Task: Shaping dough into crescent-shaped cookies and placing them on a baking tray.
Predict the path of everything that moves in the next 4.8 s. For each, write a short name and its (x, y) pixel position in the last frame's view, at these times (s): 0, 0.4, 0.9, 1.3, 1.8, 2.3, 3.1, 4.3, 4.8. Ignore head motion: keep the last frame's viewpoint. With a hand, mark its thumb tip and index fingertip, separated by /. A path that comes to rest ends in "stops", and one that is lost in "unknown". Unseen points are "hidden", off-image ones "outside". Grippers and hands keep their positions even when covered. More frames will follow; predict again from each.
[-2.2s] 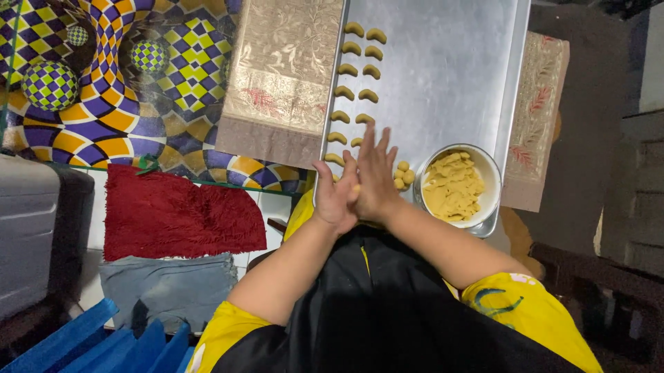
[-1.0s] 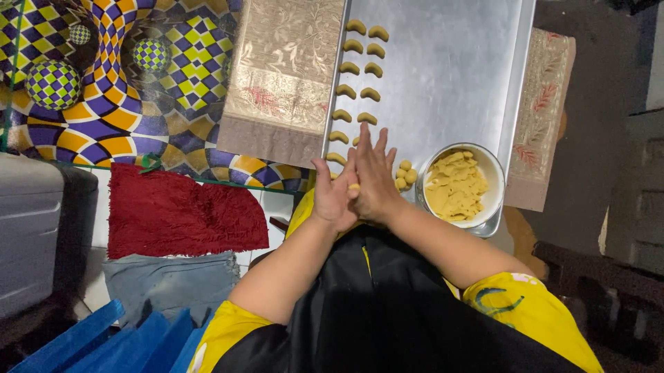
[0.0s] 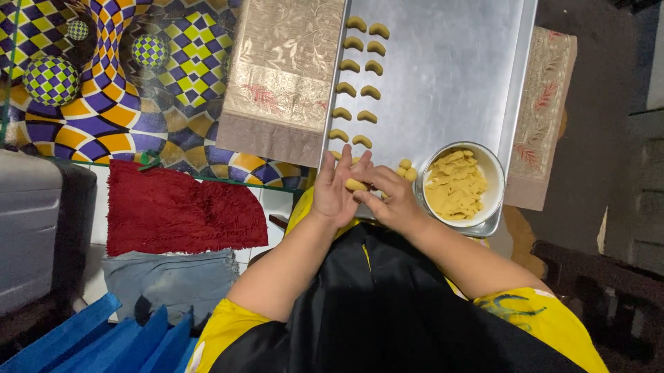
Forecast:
yellow dough piece: (355, 185) (352, 192) (349, 197) (349, 193) (354, 186) (362, 194) (371, 166) (351, 177) (354, 177)
left hand: (322, 150)/(346, 145) (317, 163)/(365, 154) (313, 158)/(362, 148) (313, 160)/(364, 151) (307, 153)/(358, 147) (358, 159)/(360, 148) (303, 137)/(311, 134) stops
right hand: (354, 190)/(352, 176) (349, 172)/(361, 130) (335, 209)/(352, 142) (337, 200)/(356, 135) (355, 202)/(361, 170) (363, 197)/(360, 189) (372, 173)/(373, 162) (352, 187)/(357, 173) (379, 190)/(378, 169)

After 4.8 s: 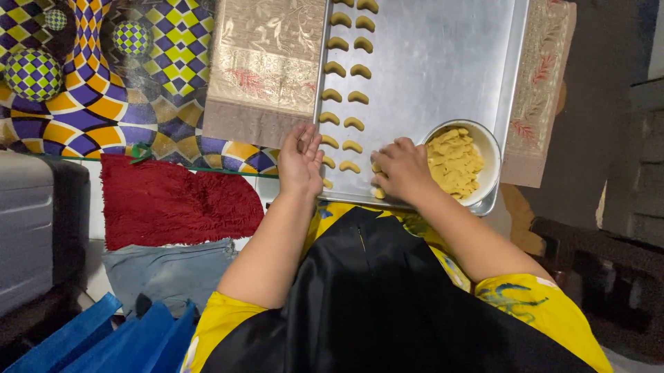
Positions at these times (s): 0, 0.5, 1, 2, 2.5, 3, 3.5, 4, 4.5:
yellow dough piece: hidden (389, 154) (376, 164) (348, 186) hidden hidden hidden hidden hidden
left hand: (295, 124)/(303, 122) (334, 133)/(348, 138) (307, 129)/(352, 122) (297, 143)/(357, 129) (315, 143)/(372, 142) (320, 148)/(380, 152) (312, 140)/(359, 123) (316, 144)/(354, 132) (304, 142)/(354, 135)
right hand: (376, 179)/(373, 157) (368, 153)/(375, 141) (336, 184)/(330, 126) (317, 208)/(351, 128) (350, 157)/(364, 112) (338, 167)/(360, 114) (332, 186)/(349, 129) (313, 226)/(329, 150) (323, 223)/(333, 151)

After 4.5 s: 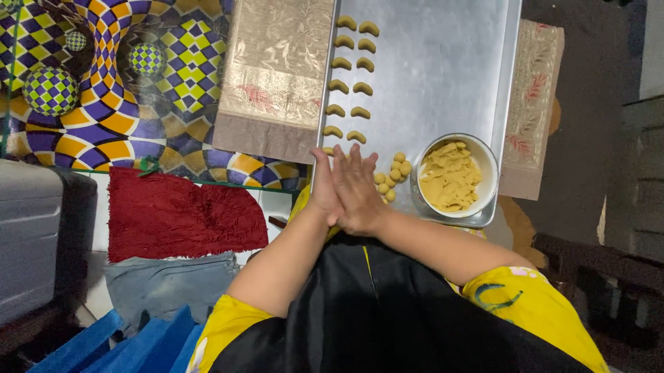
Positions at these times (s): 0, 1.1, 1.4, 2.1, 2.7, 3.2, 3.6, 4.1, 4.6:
left hand: (309, 148)/(357, 143) (314, 149)/(372, 146) (305, 147)/(353, 142) (314, 152)/(370, 155) (319, 140)/(363, 135) (318, 143)/(365, 140) (320, 155)/(375, 158) (314, 151)/(370, 148) (314, 143)/(368, 140)
right hand: (326, 226)/(337, 157) (352, 174)/(367, 124) (328, 222)/(332, 163) (348, 165)/(362, 122) (326, 202)/(345, 140) (323, 224)/(329, 155) (341, 168)/(354, 124) (335, 176)/(347, 129) (327, 197)/(341, 133)

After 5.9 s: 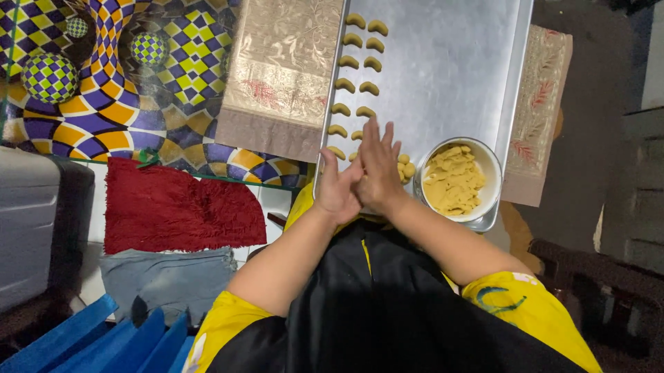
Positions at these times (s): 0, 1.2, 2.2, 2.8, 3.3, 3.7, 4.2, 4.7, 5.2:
left hand: (313, 148)/(376, 138) (320, 146)/(363, 141) (317, 147)/(363, 144) (306, 152)/(362, 153) (310, 153)/(373, 146) (308, 152)/(366, 148) (317, 158)/(371, 148) (314, 163)/(359, 142) (314, 155)/(360, 135)
right hand: (350, 171)/(368, 125) (325, 218)/(333, 157) (326, 226)/(329, 162) (342, 189)/(356, 135) (346, 190)/(362, 133) (335, 223)/(351, 152) (344, 198)/(361, 136) (363, 177)/(381, 115) (338, 199)/(365, 135)

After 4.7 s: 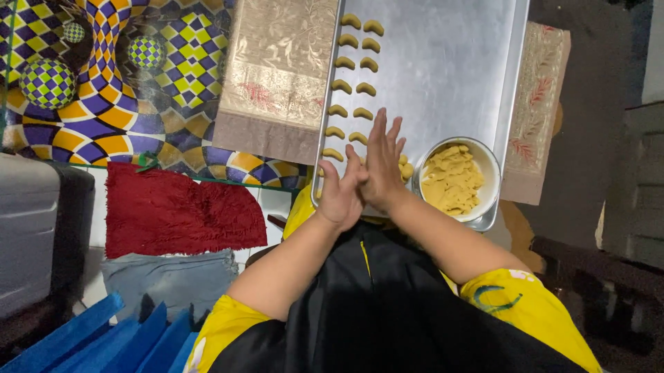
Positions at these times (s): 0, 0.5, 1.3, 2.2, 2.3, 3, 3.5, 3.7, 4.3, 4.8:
yellow dough piece: (355, 190) (353, 190) hidden (355, 177) (358, 176) (354, 191) (349, 192) (350, 192) (352, 199) (352, 199)
left hand: (312, 163)/(357, 142) (312, 156)/(358, 136) (310, 161)/(355, 140) (309, 149)/(348, 140) (324, 146)/(337, 130) (300, 131)/(307, 127) (305, 131)/(311, 127) (305, 131)/(311, 128) (303, 135)/(310, 133) (310, 139)/(318, 138)
right hand: (361, 178)/(379, 116) (336, 200)/(363, 135) (351, 162)/(378, 121) (355, 187)/(354, 171) (358, 183)/(355, 169) (358, 194)/(356, 185) (351, 198)/(353, 187) (361, 197)/(360, 192) (380, 190)/(376, 182) (400, 185)/(399, 181)

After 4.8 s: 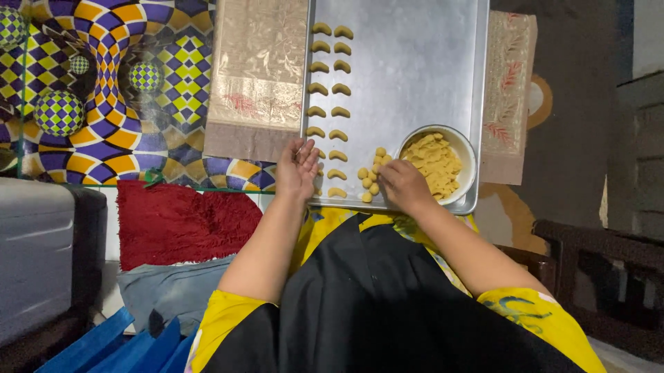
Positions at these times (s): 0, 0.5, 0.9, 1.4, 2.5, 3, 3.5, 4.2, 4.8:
yellow dough ball: (381, 152) (372, 173) (365, 190) hidden hidden hidden hidden hidden hidden
left hand: (291, 141)/(301, 140) (307, 142)/(314, 137) (348, 153)/(382, 163) (366, 147)/(409, 154) (341, 158)/(381, 152) (324, 188)/(339, 154) (309, 152)/(354, 153) (306, 149)/(340, 141) (299, 155)/(339, 136)
right hand: (380, 177)/(378, 173) (375, 153)/(377, 152) (370, 180)/(370, 148) (385, 181)/(401, 125) (354, 191)/(369, 140) (326, 221)/(327, 163) (320, 218)/(324, 161) (314, 217)/(321, 151) (331, 160)/(355, 114)

